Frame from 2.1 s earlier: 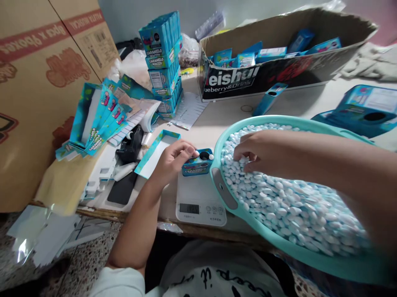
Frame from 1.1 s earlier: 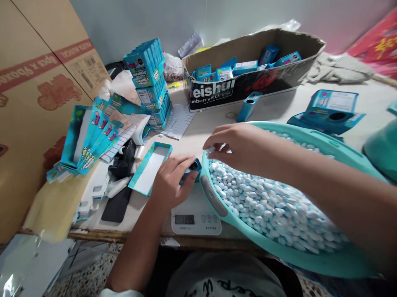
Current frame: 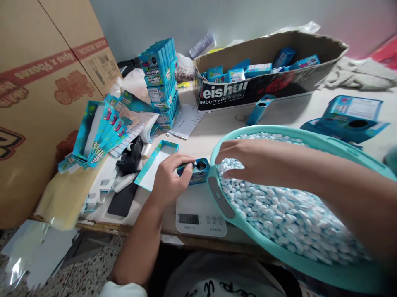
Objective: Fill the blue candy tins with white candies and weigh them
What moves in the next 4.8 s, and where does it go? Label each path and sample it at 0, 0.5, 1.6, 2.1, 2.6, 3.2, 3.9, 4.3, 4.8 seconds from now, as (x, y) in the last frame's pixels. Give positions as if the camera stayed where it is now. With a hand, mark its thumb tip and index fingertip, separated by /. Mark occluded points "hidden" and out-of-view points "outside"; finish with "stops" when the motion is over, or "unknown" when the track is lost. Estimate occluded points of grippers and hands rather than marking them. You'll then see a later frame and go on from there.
left hand: (190, 163)/(198, 163) (199, 166)/(205, 161) (191, 159)/(195, 160) unknown
right hand: (226, 169)/(217, 164) (230, 172)/(225, 172) unknown

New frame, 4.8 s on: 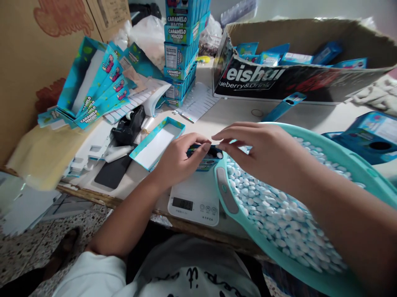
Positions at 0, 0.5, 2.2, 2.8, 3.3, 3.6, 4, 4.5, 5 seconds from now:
left hand: (210, 143)/(209, 147) (209, 152)/(206, 158) (200, 137)/(207, 138) (210, 144)/(210, 144) (214, 144)/(211, 146) (214, 148)/(213, 148) stops
right hand: (223, 141)/(208, 141) (243, 169)/(235, 160) (247, 157)/(247, 162) (236, 143)/(226, 150) (228, 148)/(215, 152) (227, 147)/(215, 151) (233, 143)/(216, 147) (234, 141)/(220, 148) (236, 139)/(218, 144)

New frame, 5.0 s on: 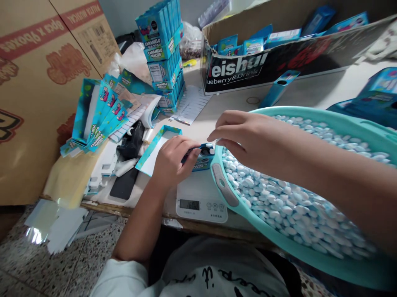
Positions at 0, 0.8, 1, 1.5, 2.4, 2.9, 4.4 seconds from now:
left hand: (200, 148)/(201, 147) (201, 150)/(200, 142) (191, 145)/(192, 138) (175, 137)/(179, 133) (178, 136)/(180, 134) (174, 134)/(177, 133) (161, 133)/(162, 124)
right hand: (218, 135)/(207, 143) (247, 116)/(225, 121) (248, 122)/(225, 127) (242, 127)/(222, 131) (239, 126)/(220, 131) (239, 125)/(223, 130) (192, 137)/(185, 141)

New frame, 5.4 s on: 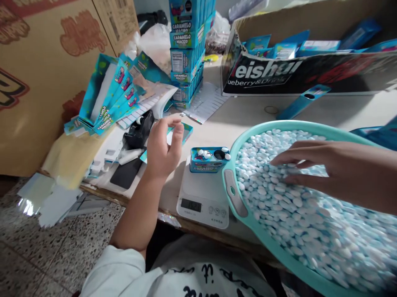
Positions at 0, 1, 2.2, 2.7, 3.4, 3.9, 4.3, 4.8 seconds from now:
left hand: (181, 126)/(181, 121) (182, 126)/(183, 122) (186, 130)/(185, 138) (197, 140)/(192, 150) (208, 148)/(199, 156) (215, 151)/(206, 156) (216, 148)/(211, 153) (213, 152)/(217, 147)

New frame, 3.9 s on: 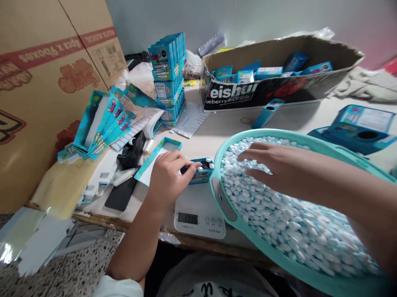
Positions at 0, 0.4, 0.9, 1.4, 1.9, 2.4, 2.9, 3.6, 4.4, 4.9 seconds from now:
blue candy tin: (198, 171) (200, 171) (199, 170) (198, 169) (197, 170) (197, 170) (197, 170) (197, 170) (197, 169) (172, 134)
left hand: (199, 162)/(193, 168) (200, 160)/(197, 165) (198, 164)/(202, 159) (201, 157)/(194, 157) (168, 141)/(172, 149) (162, 136)/(164, 148) (162, 140)/(164, 146) (156, 139)/(159, 147) (199, 177)/(203, 154) (165, 138)/(179, 135)
right hand: (245, 164)/(236, 162) (219, 173)/(207, 163) (226, 172)/(204, 156) (229, 161)/(215, 159) (234, 174)/(225, 162) (244, 180)/(234, 175) (250, 170)/(244, 176) (247, 167)/(238, 171) (241, 171)/(228, 160) (254, 159)/(242, 146)

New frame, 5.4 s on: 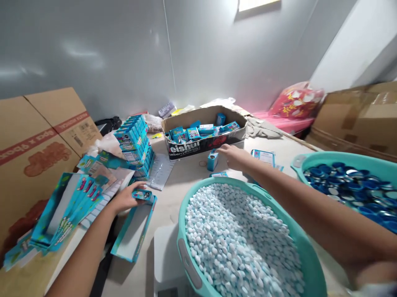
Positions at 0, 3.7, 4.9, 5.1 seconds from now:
blue candy tin: (213, 160) (228, 213) (234, 222) (236, 222)
handful of white candies: hidden (237, 204) (235, 183) (234, 187)
left hand: (146, 202)/(148, 187) (200, 214)/(204, 200) (207, 221)/(210, 201) (207, 221)/(211, 202)

